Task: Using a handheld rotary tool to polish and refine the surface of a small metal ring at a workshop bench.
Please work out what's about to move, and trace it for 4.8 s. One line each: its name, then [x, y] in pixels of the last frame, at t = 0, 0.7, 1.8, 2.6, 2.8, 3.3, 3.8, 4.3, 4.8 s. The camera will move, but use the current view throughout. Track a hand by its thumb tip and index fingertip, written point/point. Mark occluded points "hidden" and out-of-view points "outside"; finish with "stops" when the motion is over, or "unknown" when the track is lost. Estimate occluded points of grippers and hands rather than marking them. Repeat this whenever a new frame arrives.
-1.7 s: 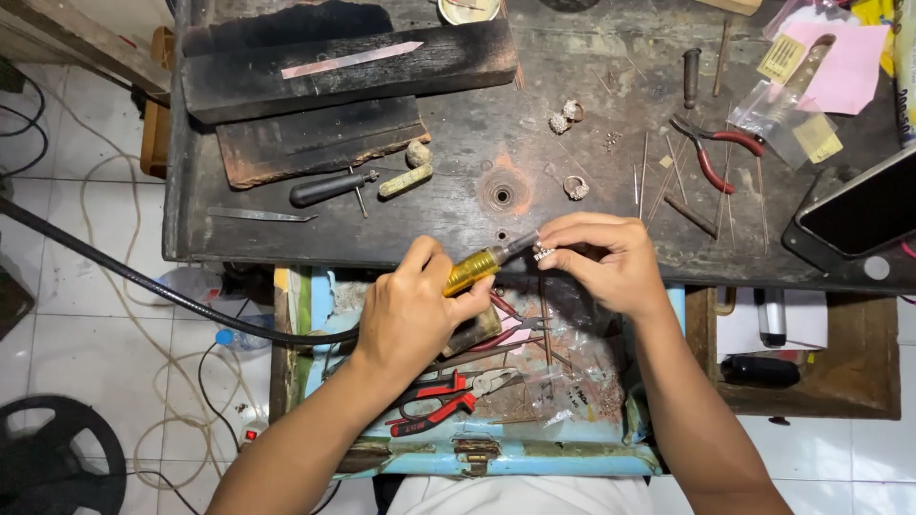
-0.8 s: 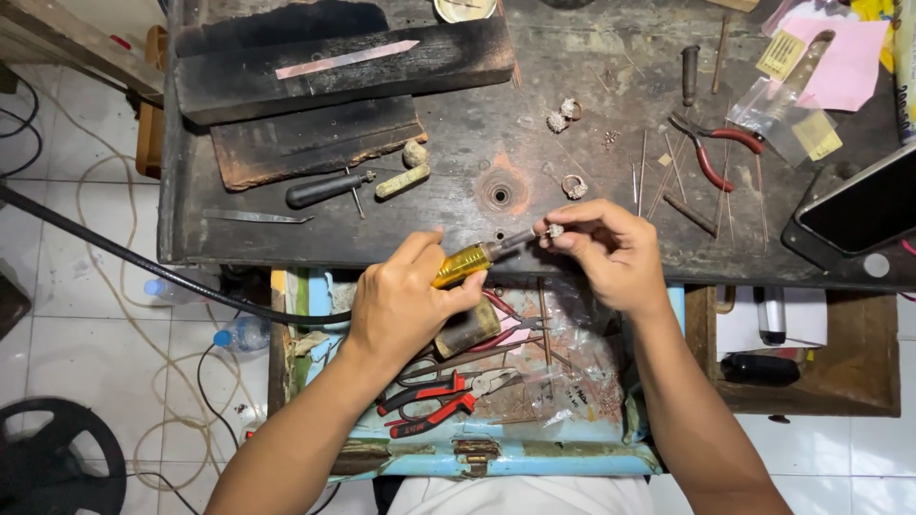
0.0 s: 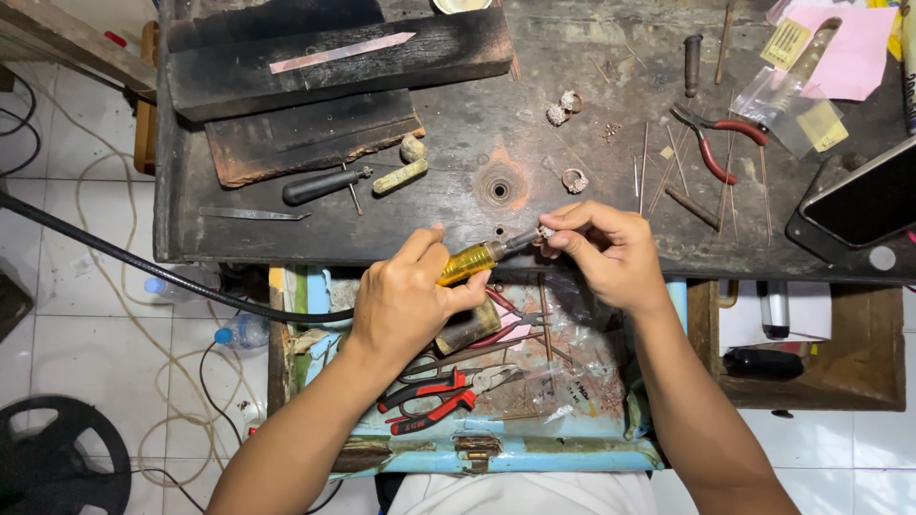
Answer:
gold rotary tool handpiece: [468, 263] [468, 263] [453, 252] [465, 256] [470, 262] [469, 260] [465, 255] [473, 265] [473, 264]
right hand: [552, 231]/[552, 231] [551, 232]/[549, 230] [541, 242]/[571, 197] [532, 247]/[538, 239] [530, 246]/[538, 240] [533, 249]/[538, 241] [536, 249]/[537, 236] [531, 249]/[537, 244] [531, 250]/[539, 245]

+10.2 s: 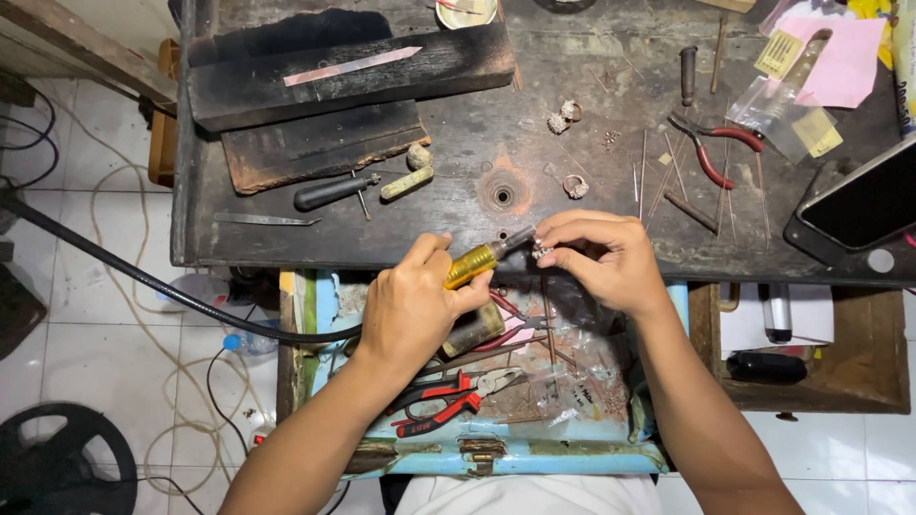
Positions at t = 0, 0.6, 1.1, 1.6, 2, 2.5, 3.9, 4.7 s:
ornate silver ring: [541, 249] [539, 248] [544, 243] [551, 228] [551, 225] [547, 233] [545, 234] [545, 242]
right hand: [536, 255]/[544, 250] [537, 256]/[543, 249] [539, 246]/[544, 236] [550, 238]/[552, 209] [555, 228]/[549, 211] [553, 233]/[551, 229] [541, 242]/[545, 225] [534, 248]/[546, 239]

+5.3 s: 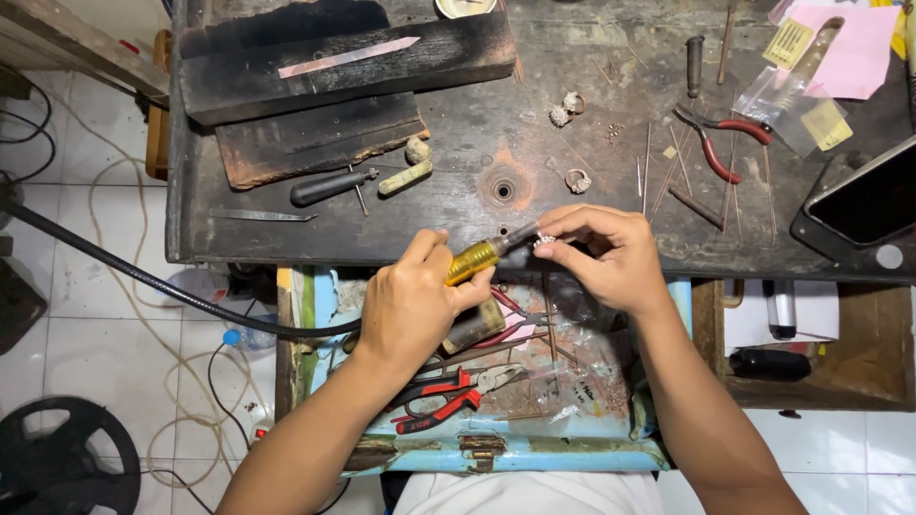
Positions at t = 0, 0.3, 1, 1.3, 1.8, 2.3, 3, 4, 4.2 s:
gold rotary tool handpiece: [472, 262] [473, 262] [464, 253] [472, 260] [468, 256] [470, 260] [471, 261] [459, 251] [457, 251]
right hand: [538, 246]/[546, 238] [537, 246]/[545, 238] [536, 245]/[544, 237] [536, 245]/[541, 239] [537, 248]/[542, 242] [538, 247]/[542, 242] [537, 248]/[541, 247] [537, 244]/[545, 242] [538, 249]/[557, 214]

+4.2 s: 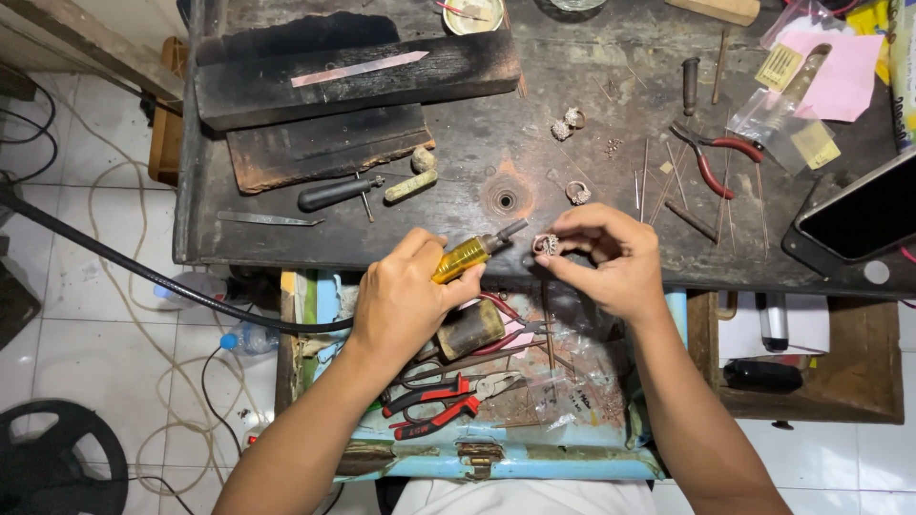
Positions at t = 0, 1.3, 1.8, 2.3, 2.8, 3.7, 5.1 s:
gold rotary tool handpiece: [459, 257] [455, 254] [465, 237] [463, 197] [515, 239] [509, 234] [529, 299]
ornate silver ring: [545, 245] [527, 238] [527, 247] hidden hidden hidden hidden
left hand: [479, 269]/[440, 272] [477, 263]/[445, 266] [485, 242]/[457, 234] [457, 219]/[442, 196] [512, 267]/[506, 199] [487, 258]/[495, 226] [519, 318]/[510, 297]
right hand: [539, 258]/[558, 224] [530, 247]/[533, 237] [528, 249]/[526, 240] [525, 265]/[519, 263] [481, 302]/[489, 309] [503, 319]/[503, 319] [510, 323]/[520, 321]

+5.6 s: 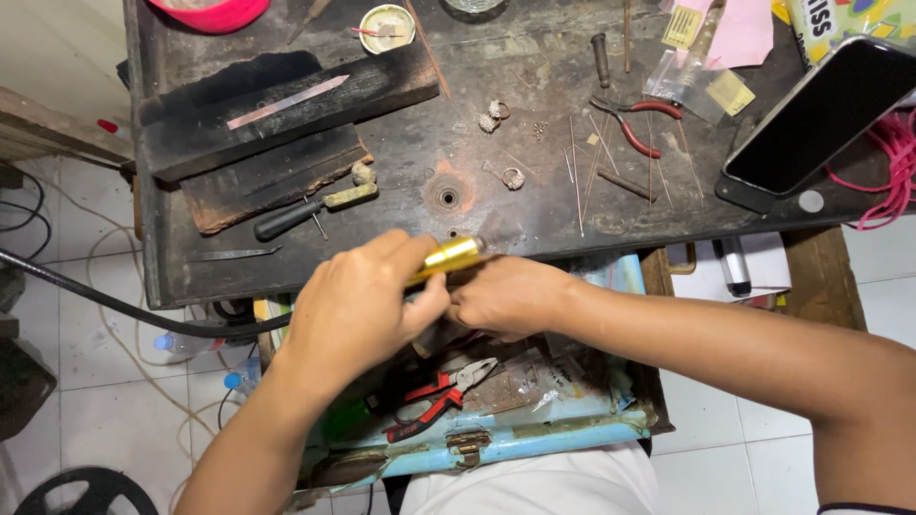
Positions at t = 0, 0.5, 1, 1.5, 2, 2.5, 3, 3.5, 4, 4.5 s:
gold rotary tool handpiece: [447, 257] [396, 214] [408, 233] [425, 238] [435, 237] [432, 233] [438, 232] [440, 231] [438, 231] [432, 234]
ornate silver ring: hidden [479, 227] [494, 200] [497, 191] stops
left hand: [441, 281]/[433, 262] [406, 228]/[389, 213] [425, 240]/[406, 231] [435, 251]/[420, 235] [442, 251]/[428, 233] [440, 250]/[425, 230] [442, 249]/[426, 225] [442, 248]/[426, 225] [439, 249]/[423, 226] [434, 251]/[418, 228]
right hand: [486, 320]/[476, 313] [475, 235]/[475, 214] [491, 211]/[507, 186] [500, 202]/[514, 179] [498, 201]/[507, 183] [496, 202]/[507, 183] stops

